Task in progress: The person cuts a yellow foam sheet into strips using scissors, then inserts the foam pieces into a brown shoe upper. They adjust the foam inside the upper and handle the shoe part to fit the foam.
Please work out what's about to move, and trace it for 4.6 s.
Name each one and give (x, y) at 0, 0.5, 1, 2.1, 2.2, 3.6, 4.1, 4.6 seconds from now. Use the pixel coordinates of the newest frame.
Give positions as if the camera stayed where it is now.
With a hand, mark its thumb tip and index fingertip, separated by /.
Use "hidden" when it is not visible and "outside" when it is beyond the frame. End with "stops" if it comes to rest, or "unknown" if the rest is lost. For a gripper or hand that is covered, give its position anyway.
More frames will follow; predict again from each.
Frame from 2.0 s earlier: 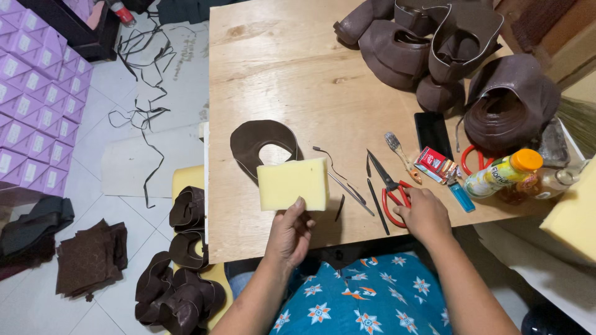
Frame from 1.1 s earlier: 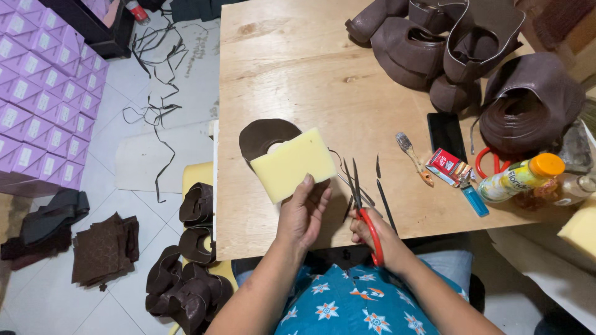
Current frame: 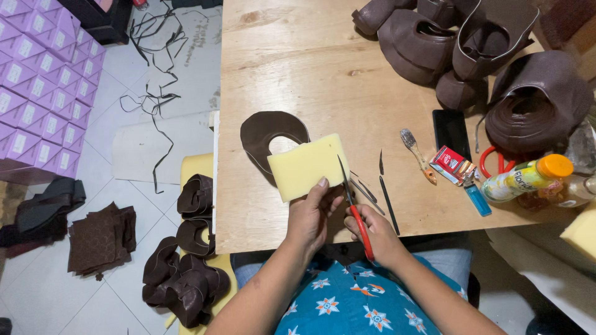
yellow foam sheet: (308, 167) (309, 170) (309, 171) (322, 183) (322, 183) (311, 172) (310, 171) (322, 183)
left hand: (323, 181)/(328, 177) (324, 182)/(330, 179) (316, 180)/(320, 177) (330, 194)/(336, 192) (330, 192)/(335, 191) (325, 182)/(329, 179) (321, 180)/(324, 178) (336, 196)/(338, 195)
right hand: (348, 218)/(345, 214) (349, 222)/(345, 222) (348, 223)/(345, 220) (352, 215)/(351, 227) (352, 214)/(351, 228) (345, 224)/(346, 228) (344, 227)/(344, 230) (349, 213)/(344, 218)

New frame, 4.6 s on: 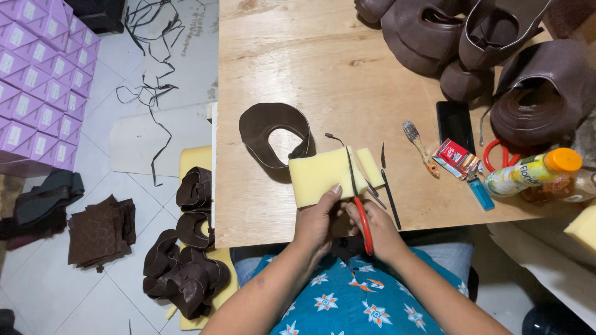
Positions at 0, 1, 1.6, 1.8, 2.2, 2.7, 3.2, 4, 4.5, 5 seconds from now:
yellow foam sheet: (323, 177) (308, 162) (317, 166) (316, 166) (316, 164) (329, 176) (326, 172) (318, 165) (317, 166) (328, 175)
red-handled scissors: (357, 199) (352, 210) (353, 207) (353, 206) (353, 209) (360, 201) (361, 199) (352, 207) (353, 208) (356, 201)
left hand: (337, 189)/(339, 189) (319, 172)/(324, 171) (329, 179)/(332, 176) (329, 179)/(335, 177) (317, 173)/(320, 169) (332, 186)/(340, 187) (328, 180)/(334, 178) (327, 176)/(328, 171) (326, 175)/(329, 171) (337, 187)/(340, 187)
right hand: (350, 207)/(345, 212) (346, 220)/(344, 223) (345, 218)/(347, 221) (347, 219)/(347, 224) (346, 222)/(346, 223) (352, 209)/(353, 220) (356, 209)/(356, 222) (346, 221)/(348, 214) (349, 222)/(347, 224) (348, 211)/(349, 218)

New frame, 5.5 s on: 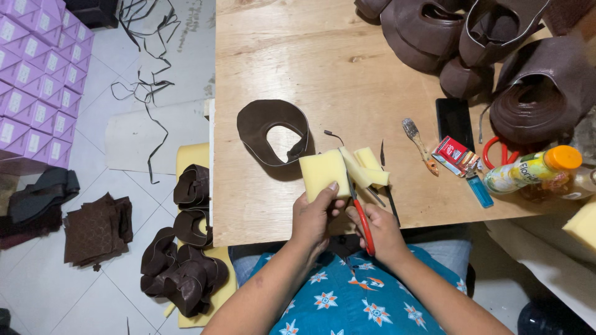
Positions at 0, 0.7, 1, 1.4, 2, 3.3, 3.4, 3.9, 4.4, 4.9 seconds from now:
yellow foam sheet: (324, 174) (313, 157) (319, 161) (320, 162) (325, 168) (319, 156) (320, 156) (321, 159) (326, 167) (334, 177)
left hand: (335, 185)/(339, 186) (319, 170)/(323, 168) (327, 175)/(330, 173) (330, 175)/(333, 175) (327, 174)/(331, 173) (323, 166)/(321, 158) (324, 167)/(323, 159) (327, 169)/(329, 166) (325, 171)/(327, 167) (338, 180)/(340, 176)
right hand: (350, 210)/(355, 225) (343, 223)/(344, 216) (344, 219)/(346, 213) (347, 217)/(346, 224) (346, 219)/(348, 224) (344, 220)/(345, 213) (343, 220)/(346, 212) (348, 219)/(346, 224) (346, 221)/(349, 222) (351, 211)/(350, 219)

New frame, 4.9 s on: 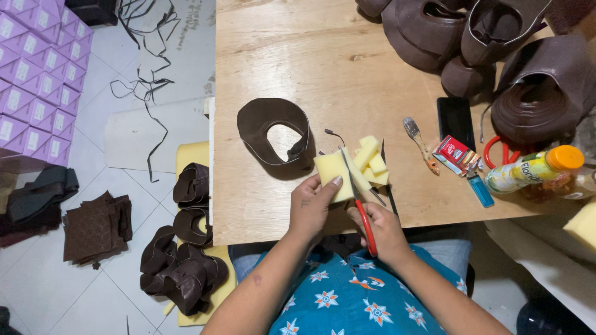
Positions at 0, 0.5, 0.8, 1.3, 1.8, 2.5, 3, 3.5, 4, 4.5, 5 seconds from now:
yellow foam sheet: (334, 176) (316, 155) (322, 158) (322, 160) (326, 164) (333, 170) (320, 157) (327, 162) (326, 162) (338, 176) (328, 164)
left hand: (338, 180)/(341, 175) (317, 162)/(320, 156) (324, 165)/(325, 159) (326, 167)/(330, 164) (324, 168)/(313, 150) (334, 173)/(328, 159) (321, 163)/(317, 150) (327, 171)/(324, 157) (325, 169)/(308, 150) (340, 184)/(325, 159) (331, 173)/(312, 150)
right hand: (351, 210)/(350, 218) (349, 220)/(345, 217) (344, 222)/(348, 213) (348, 219)/(349, 222) (346, 221)/(348, 219) (351, 209)/(351, 216) (344, 222)/(343, 218) (345, 221)/(348, 211) (347, 223)/(349, 224) (347, 212)/(352, 220) (351, 211)/(352, 220)

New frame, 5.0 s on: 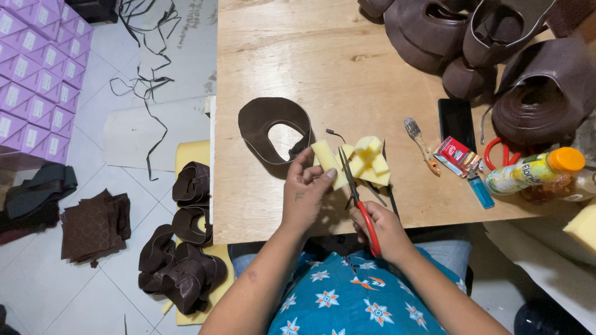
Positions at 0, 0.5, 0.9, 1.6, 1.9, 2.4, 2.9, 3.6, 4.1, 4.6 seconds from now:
yellow foam sheet: (329, 164) (326, 161) (324, 159) (331, 169) (341, 179) (336, 176) (318, 160) stops
red-handled scissors: (359, 202) (351, 209) (353, 208) (352, 208) (353, 206) (356, 204) (350, 212) stops
left hand: (332, 173)/(312, 150) (330, 172)/(314, 147) (328, 170)/(313, 147) (327, 172)/(317, 150) (337, 182)/(327, 160) (334, 177)/(322, 155) (316, 163)/(304, 145) (313, 166)/(310, 147) (319, 168)/(320, 153) (322, 169)/(316, 158)
right hand: (351, 211)/(352, 221) (345, 224)/(347, 214) (348, 222)/(349, 222) (346, 221)/(347, 218) (347, 218)/(348, 218) (351, 217)/(351, 224) (345, 227)/(348, 220) stops

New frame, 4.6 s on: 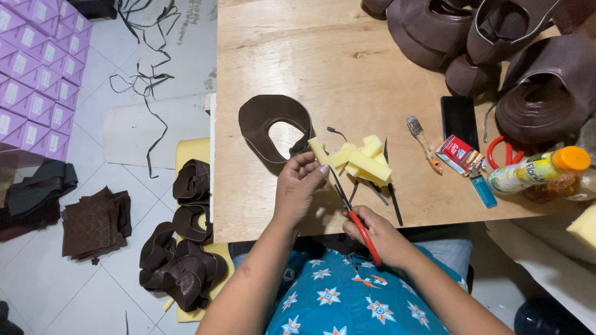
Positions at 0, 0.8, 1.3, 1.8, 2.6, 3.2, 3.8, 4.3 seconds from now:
yellow foam sheet: (322, 159) (322, 161) (321, 162) (319, 164) (332, 176) (333, 182) (318, 186) (320, 187)
red-handled scissors: (350, 211) (352, 208) (352, 210) (352, 212) (353, 206) (352, 210) (396, 182) (409, 179)
left hand: (323, 167)/(317, 156) (323, 168)/(321, 158) (317, 167)/(308, 150) (312, 161)/(305, 147) (327, 174)/(325, 162) (329, 173)/(329, 174) (314, 179)/(312, 167) (323, 187)/(309, 170)
right hand: (345, 227)/(347, 218) (348, 222)/(347, 222) (350, 227)/(357, 231) (347, 229)/(350, 225) (351, 222)/(356, 230) (351, 226)/(365, 234) (388, 199)/(401, 198) (405, 194)/(424, 189)

